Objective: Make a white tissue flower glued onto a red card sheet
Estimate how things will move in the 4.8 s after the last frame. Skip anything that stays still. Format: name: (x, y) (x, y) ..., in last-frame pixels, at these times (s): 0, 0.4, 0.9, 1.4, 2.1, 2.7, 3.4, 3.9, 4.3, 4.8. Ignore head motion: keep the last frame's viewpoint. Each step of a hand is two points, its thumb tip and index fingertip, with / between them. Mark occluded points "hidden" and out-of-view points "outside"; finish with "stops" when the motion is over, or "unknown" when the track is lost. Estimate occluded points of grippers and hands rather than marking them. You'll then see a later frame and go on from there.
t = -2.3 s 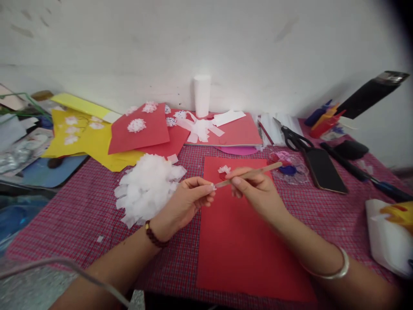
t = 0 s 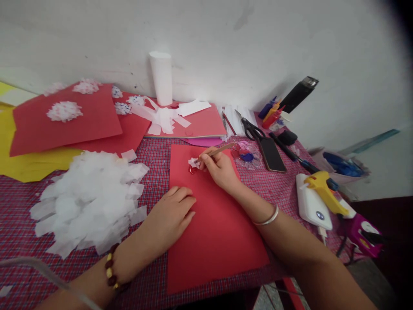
tan pen: (215, 152) (217, 150) (209, 153) (213, 151) (225, 148) (225, 148) (225, 149) (218, 161) (219, 161) (218, 165)
small white tissue piece: hidden hidden hidden hidden hidden hidden (106, 168) (179, 178) (178, 174) (180, 179)
left hand: (190, 209)/(196, 206) (190, 208)/(196, 206) (190, 209)/(195, 207) (190, 209)/(195, 206) (192, 223)/(195, 219) (72, 163)/(74, 163) (106, 164)/(94, 167) (182, 179)/(178, 176) (172, 176)/(169, 172) (174, 184)/(178, 183)
right hand: (202, 154)/(201, 161) (204, 150)/(204, 158) (198, 156)/(198, 162) (200, 154)/(199, 161) (211, 146)/(211, 153) (216, 147)/(214, 151) (215, 146)/(214, 152) (205, 162)/(200, 167) (208, 159)/(200, 163) (201, 164)/(200, 177)

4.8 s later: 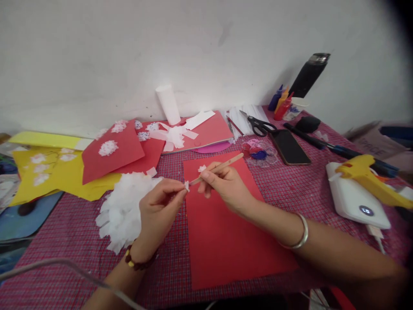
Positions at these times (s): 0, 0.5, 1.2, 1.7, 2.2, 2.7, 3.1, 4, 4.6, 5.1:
tan pen: (216, 170) (216, 160) (232, 151) (228, 153) (227, 155) (217, 157) (214, 159) (220, 156) (220, 156) (224, 155)
small white tissue piece: (187, 186) (191, 186) (213, 162) (208, 166) (207, 168) stops
left hand: (184, 191)/(186, 190) (190, 185)/(186, 190) (201, 175)/(205, 177) (197, 167)/(198, 171) (201, 170)/(202, 173) (202, 168)/(199, 172) stops
right hand: (200, 171)/(203, 182) (202, 165)/(200, 172) (223, 149)/(224, 153) (217, 154)/(218, 158) (217, 153)/(218, 159) (207, 162)/(207, 167) (206, 163)/(206, 169) (210, 158)/(211, 164) (208, 159)/(209, 165) (214, 158)/(215, 163)

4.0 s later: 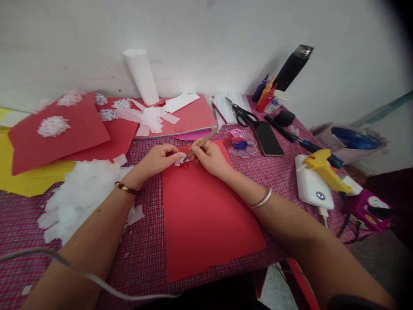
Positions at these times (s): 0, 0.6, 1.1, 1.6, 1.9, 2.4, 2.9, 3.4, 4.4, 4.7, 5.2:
tan pen: (202, 144) (201, 145) (206, 144) (204, 142) (215, 138) (214, 142) (213, 144) (194, 166) (193, 165) (195, 165) (189, 160)
small white tissue piece: hidden hidden hidden hidden hidden hidden (120, 179) (157, 176) (158, 173) (164, 177) (166, 182)
left hand: (183, 155)/(178, 161) (181, 159)/(176, 162) (182, 157)/(177, 161) (177, 142)/(179, 155) (130, 143)/(131, 146) (113, 217)/(126, 203) (121, 186)/(116, 191) (164, 178)/(157, 169) (156, 175)/(154, 176) (161, 185)/(162, 184) (167, 185)/(170, 180)
right hand: (190, 146)/(191, 153) (189, 147)/(190, 153) (195, 146)/(196, 152) (196, 144)/(197, 148) (204, 137)/(205, 142) (202, 142)/(204, 148) (200, 142)/(202, 148) (178, 170)/(173, 173) (176, 169)/(174, 168) (176, 165)/(175, 178) (177, 159)/(175, 171)

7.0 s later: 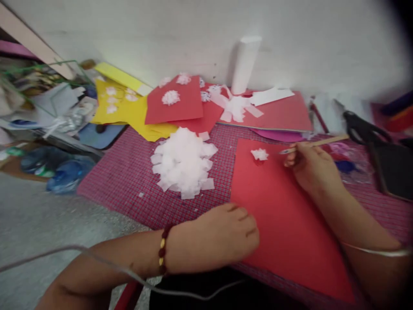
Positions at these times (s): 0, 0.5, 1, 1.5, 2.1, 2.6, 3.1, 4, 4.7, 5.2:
tan pen: (314, 144) (317, 146) (317, 146) (317, 146) (337, 167) (324, 167) (322, 162) (305, 162) (318, 147) (315, 147)
small white tissue piece: hidden hidden (155, 160) (147, 163) (267, 160) (264, 164) (263, 162) hidden (276, 153) (277, 151)
left hand: (249, 238)/(250, 235) (167, 196)/(166, 185) (151, 174)/(155, 166) (147, 167)/(143, 168) (271, 165)/(263, 164) (260, 172)/(260, 166) (260, 164)/(262, 161) (259, 183)/(276, 178) (260, 182)/(257, 184) (266, 157)/(266, 159)
right hand: (294, 144)/(295, 147) (295, 146)/(296, 149) (298, 148)/(297, 151) (297, 147)/(297, 151) (305, 163)/(290, 166) (295, 162)/(284, 164) (299, 161)/(284, 160) (280, 164)/(275, 170) (297, 141)/(292, 147) (295, 142)/(293, 147)

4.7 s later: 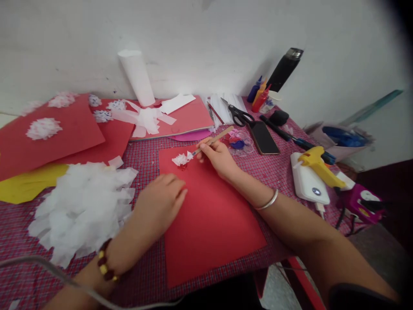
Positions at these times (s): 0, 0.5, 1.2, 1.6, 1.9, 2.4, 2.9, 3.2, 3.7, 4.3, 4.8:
tan pen: (212, 141) (213, 141) (204, 143) (205, 144) (213, 142) (198, 151) (217, 142) (217, 142) (217, 143) (217, 143) (204, 166)
small white tissue piece: hidden hidden hidden hidden hidden hidden hidden hidden (35, 221) (20, 227) (140, 189)
left hand: (185, 189)/(186, 191) (186, 162)/(188, 163) (181, 157)/(182, 160) (182, 145)/(183, 157) (150, 133)/(157, 143) (83, 201)/(88, 197) unknown
right hand: (197, 142)/(198, 147) (200, 142)/(200, 146) (192, 151)/(192, 156) (193, 149)/(193, 154) (200, 143)/(201, 148) (191, 157)/(190, 161) (199, 148)/(201, 149) (205, 145)/(203, 147) (203, 145)/(203, 148) (204, 147)/(202, 149) (186, 170)/(183, 170)

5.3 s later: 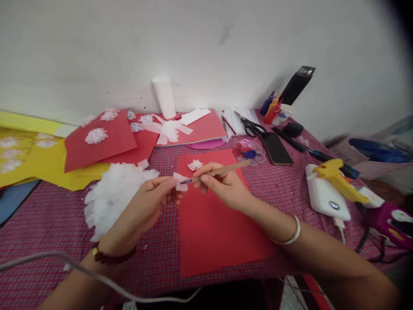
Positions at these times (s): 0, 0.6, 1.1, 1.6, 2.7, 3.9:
tan pen: (217, 171) (219, 166) (223, 166) (247, 139) (227, 152) (224, 153)
small white tissue piece: (181, 182) (185, 178) (201, 174) (214, 149) (203, 164) (203, 165)
left hand: (181, 181)/(184, 189) (183, 180)/(191, 179) (190, 179)/(200, 175) (207, 154)/(211, 149) (199, 164)/(196, 168) (201, 163)/(200, 165)
right hand: (201, 177)/(197, 177) (205, 167)/(199, 171) (211, 161)/(202, 162) (228, 134)/(226, 148) (215, 150)/(217, 156) (213, 153)/(213, 159)

